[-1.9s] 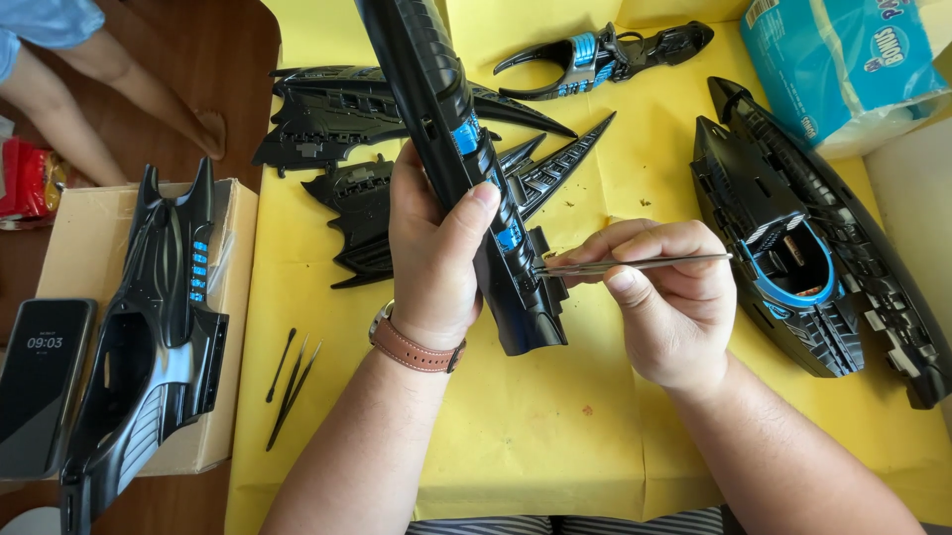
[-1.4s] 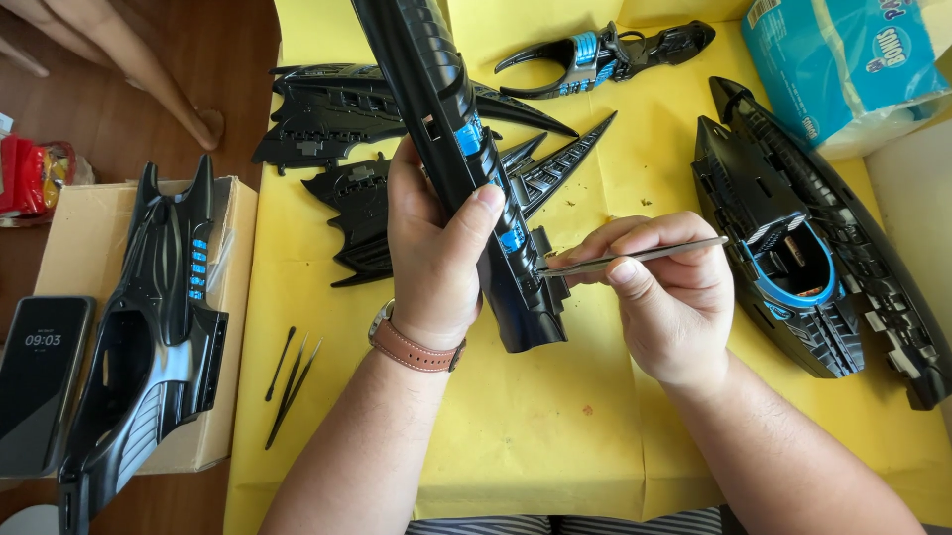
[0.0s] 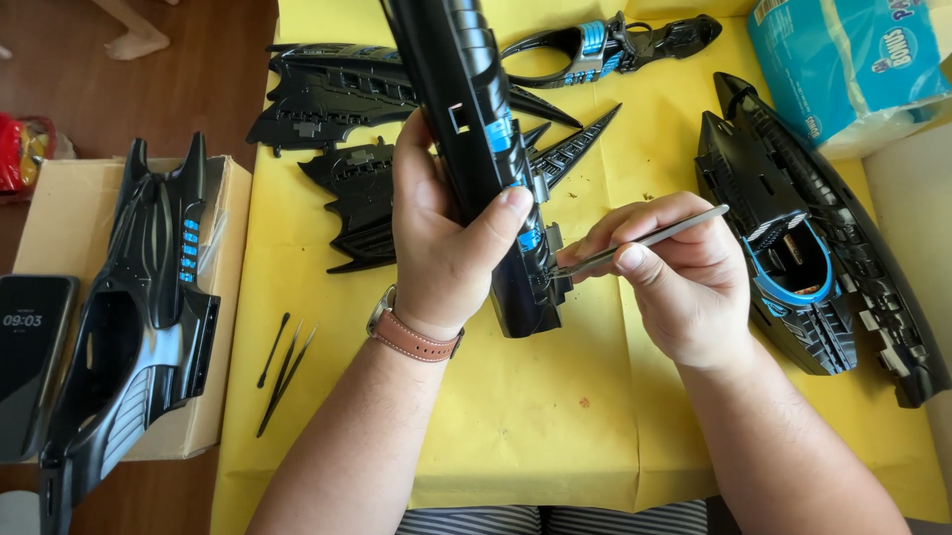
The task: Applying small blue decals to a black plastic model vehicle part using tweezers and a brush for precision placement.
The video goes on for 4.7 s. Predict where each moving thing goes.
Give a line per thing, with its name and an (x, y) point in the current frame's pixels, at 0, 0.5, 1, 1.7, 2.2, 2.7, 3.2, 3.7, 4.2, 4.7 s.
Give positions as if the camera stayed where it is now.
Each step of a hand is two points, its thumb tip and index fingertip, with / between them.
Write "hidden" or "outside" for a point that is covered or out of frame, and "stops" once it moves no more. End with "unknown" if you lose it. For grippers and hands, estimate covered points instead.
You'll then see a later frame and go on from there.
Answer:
long black model hull piece with blue accents: (480, 149) (495, 158) (502, 157) (508, 159) (497, 156) stops
silver curved-tip tweezers: (641, 242) (638, 247) (638, 246) (638, 249) (638, 247) (651, 260) (650, 255) (653, 255) (652, 257) (647, 244)
left hand: (521, 191)/(463, 105) (533, 197)/(478, 113) (539, 200)/(488, 114) (543, 201)/(490, 116) (535, 192)/(489, 118) (519, 176)/(476, 112) (517, 182)/(480, 114) (523, 182)/(484, 116) stops

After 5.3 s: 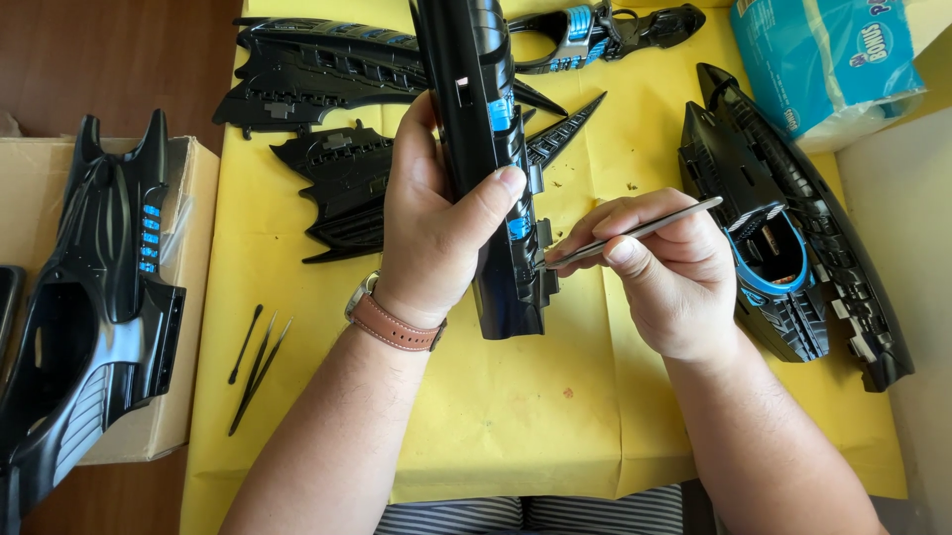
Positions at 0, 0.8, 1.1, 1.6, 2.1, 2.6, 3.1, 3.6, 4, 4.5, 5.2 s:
long black model hull piece with blue accents: (479, 138) (485, 140) (490, 142) (500, 149) (483, 141) (476, 141) (488, 144) (480, 140) (468, 138) (500, 149) (504, 152)
silver curved-tip tweezers: (629, 235) (622, 230) (623, 229) (610, 225) (626, 228) (633, 239) (620, 254) (625, 242) (630, 253) (612, 230) (609, 227)
left hand: (515, 172)/(475, 102) (527, 184)/(473, 93) (529, 188)/(471, 89) (542, 204)/(473, 88) (520, 177)/(473, 95) (512, 171)/(467, 97) (530, 184)/(466, 89) (514, 172)/(470, 91) (499, 164)/(464, 96) (539, 199)/(470, 89) (543, 204)/(481, 94)
right hand: (613, 248)/(605, 236) (604, 243)/(595, 237) (601, 243)/(592, 238) (589, 233)/(579, 244) (606, 238)/(601, 233) (611, 252)/(604, 241) (594, 261)/(581, 257) (602, 253)/(589, 247) (603, 261)/(593, 253) (591, 238)/(574, 246) (588, 233)/(573, 247)

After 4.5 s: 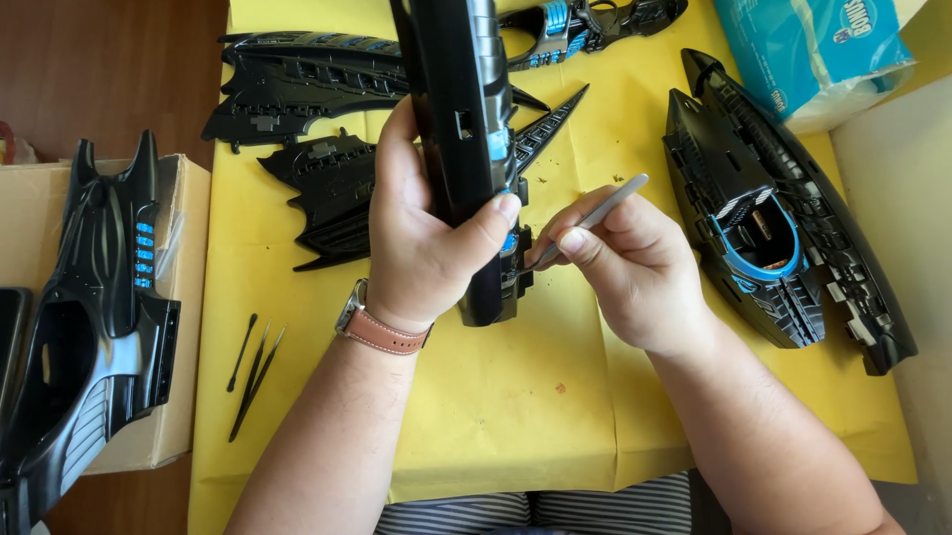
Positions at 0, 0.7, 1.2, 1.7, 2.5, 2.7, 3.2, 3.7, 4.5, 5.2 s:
long black model hull piece with blue accents: (470, 150) (474, 152) (455, 147) (448, 137) (452, 138) (453, 139) (443, 137) (440, 144) (452, 140) (429, 141)
silver curved-tip tweezers: (586, 224) (584, 221) (580, 245) (551, 294) (558, 285) (551, 291) (565, 263) (577, 286) (562, 300) (619, 213)
left hand: (511, 197)/(437, 92) (516, 202)/(448, 97) (505, 194)/(402, 88) (501, 183)/(409, 82) (508, 188)/(411, 83) (512, 187)/(413, 85) (501, 180)/(401, 84) (494, 193)/(403, 85) (499, 180)/(430, 85) (450, 165)/(421, 92)
right hand: (565, 233)/(551, 242) (563, 228)/(551, 243) (535, 260)/(539, 260) (522, 269)/(519, 265) (522, 268)/(524, 255) (524, 255)/(528, 260) (562, 247)/(556, 246) (538, 262)/(536, 255) (525, 278)/(540, 272) (669, 184)/(619, 202)

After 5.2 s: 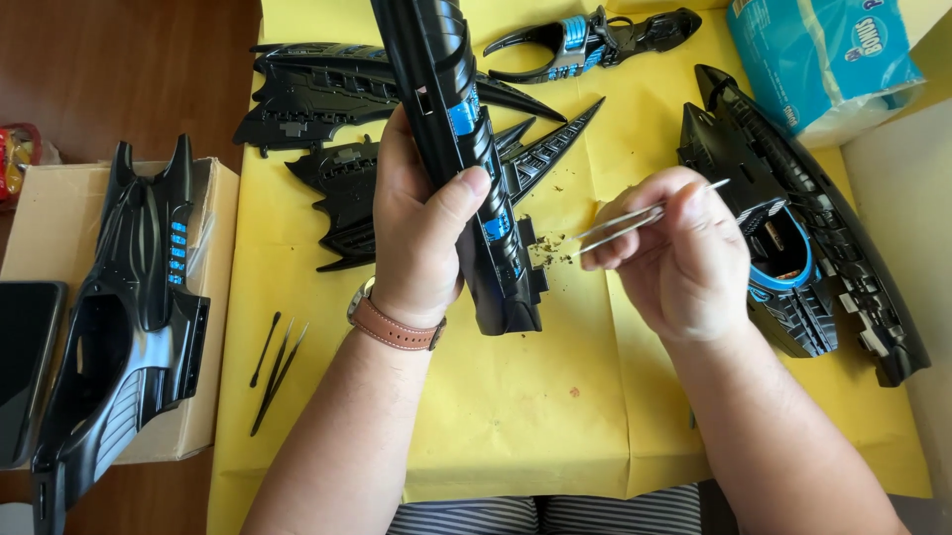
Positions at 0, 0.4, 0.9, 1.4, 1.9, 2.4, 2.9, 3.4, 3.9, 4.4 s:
long black model hull piece with blue accents: (457, 149) (463, 147) (468, 147) (471, 149) stops
silver curved-tip tweezers: (637, 220) (634, 238) (625, 247) (621, 257) (619, 247) (622, 260) (621, 263) (622, 246) stops
left hand: (477, 172)/(450, 103) (485, 171)/(451, 103) (503, 171)/(466, 115) (508, 175)/(468, 114) (515, 183)/(472, 116) (504, 175)/(471, 122) (503, 176)/(467, 113) (502, 177)/(462, 109) (503, 176)/(464, 111) (506, 178)/(469, 119)
right hand: (686, 193)/(636, 210) (619, 249)/(620, 239) (606, 256)/(597, 246) (597, 265)/(589, 257) (599, 255)/(593, 254) (594, 266)/(586, 262) (595, 273)/(586, 269) (600, 255)/(585, 250) (606, 251)/(597, 246) (602, 252)/(584, 255)

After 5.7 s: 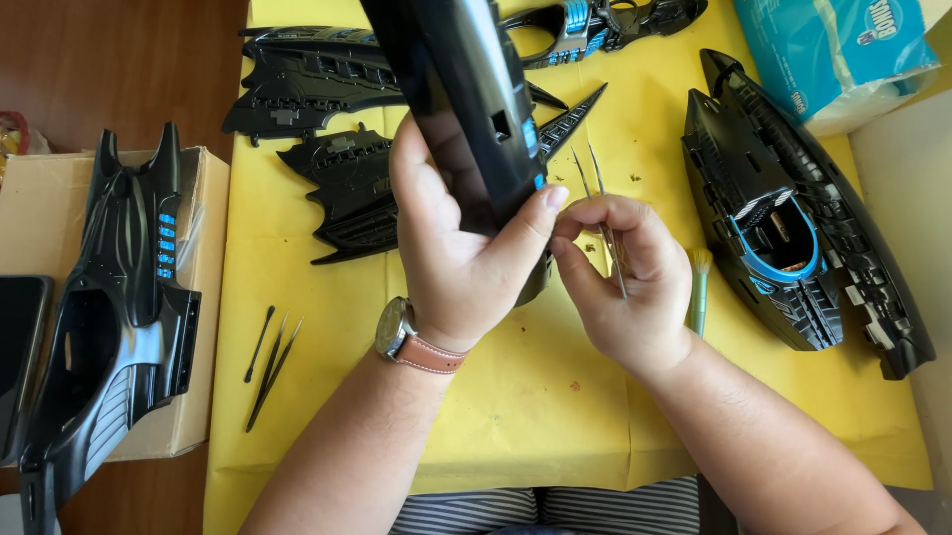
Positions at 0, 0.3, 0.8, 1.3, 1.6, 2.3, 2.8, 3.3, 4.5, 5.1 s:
long black model hull piece with blue accents: (483, 137) (493, 145) (458, 136) (462, 132) (466, 134) (464, 135) (472, 138) (475, 137) (497, 137) (482, 135)
silver curved-tip tweezers: (607, 226) (612, 215) (649, 212) (633, 238) (631, 240) (628, 241) (641, 234) (660, 246) (676, 203) (701, 229)
left hand: (558, 190)/(452, 103) (563, 198)/(461, 106) (496, 162)/(430, 80) (496, 157)/(446, 90) (498, 157)/(454, 92) (492, 154)/(463, 99) (501, 158)/(467, 96) (513, 160)/(477, 104) (542, 175)/(488, 101) (502, 163)/(478, 98)
right hand: (557, 241)/(579, 219) (577, 230)/(587, 210) (666, 220)/(630, 194) (628, 252)/(605, 236) (625, 246)/(606, 244) (627, 252)/(603, 240) (633, 239)/(611, 239) (627, 225)/(609, 235) (641, 212)/(648, 227) (718, 169)/(684, 198)

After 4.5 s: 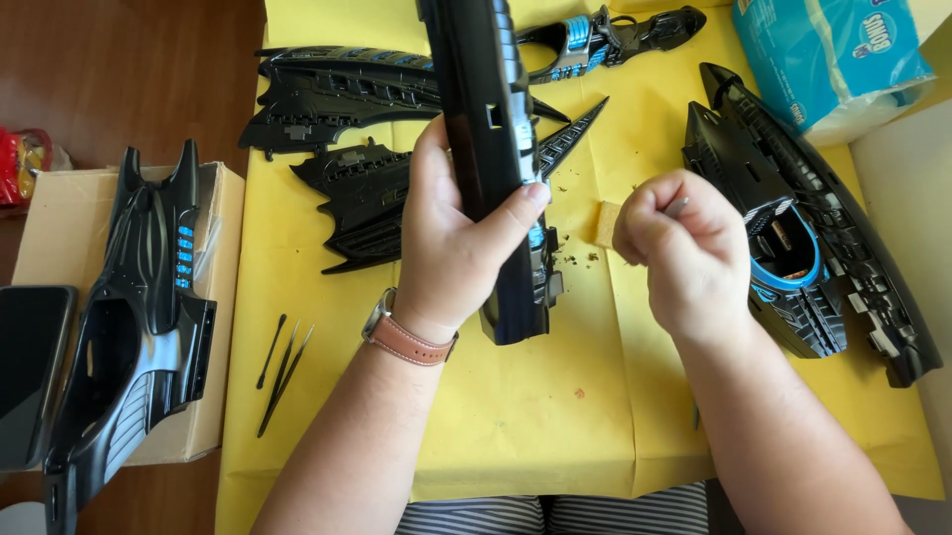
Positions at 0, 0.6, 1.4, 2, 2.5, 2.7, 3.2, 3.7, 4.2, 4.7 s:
long black model hull piece with blue accents: (497, 152) (483, 150) (469, 143) (437, 135) (435, 138) (432, 139) (431, 144) stops
silver curved-tip tweezers: (672, 213) (696, 238) (644, 215) (612, 225) (614, 236) (619, 243) (621, 257) (613, 260) (610, 272) (619, 270)
left hand: (541, 187)/(489, 118) (502, 176)/(479, 115) (506, 165)/(458, 107) (484, 155)/(416, 98) (482, 155)/(418, 103) (475, 153)/(420, 113) (473, 153)/(423, 118) (468, 154)/(423, 124) (458, 154)/(432, 126) (463, 155)/(439, 127)
right hand: (638, 222)/(645, 236) (712, 180)/(679, 208) (665, 214)/(655, 203) (630, 225)/(617, 216) (631, 237)/(616, 226) (633, 241)/(626, 231) (634, 263)/(629, 248) (623, 265)/(614, 251) (617, 284)/(611, 263) (628, 276)/(619, 258)

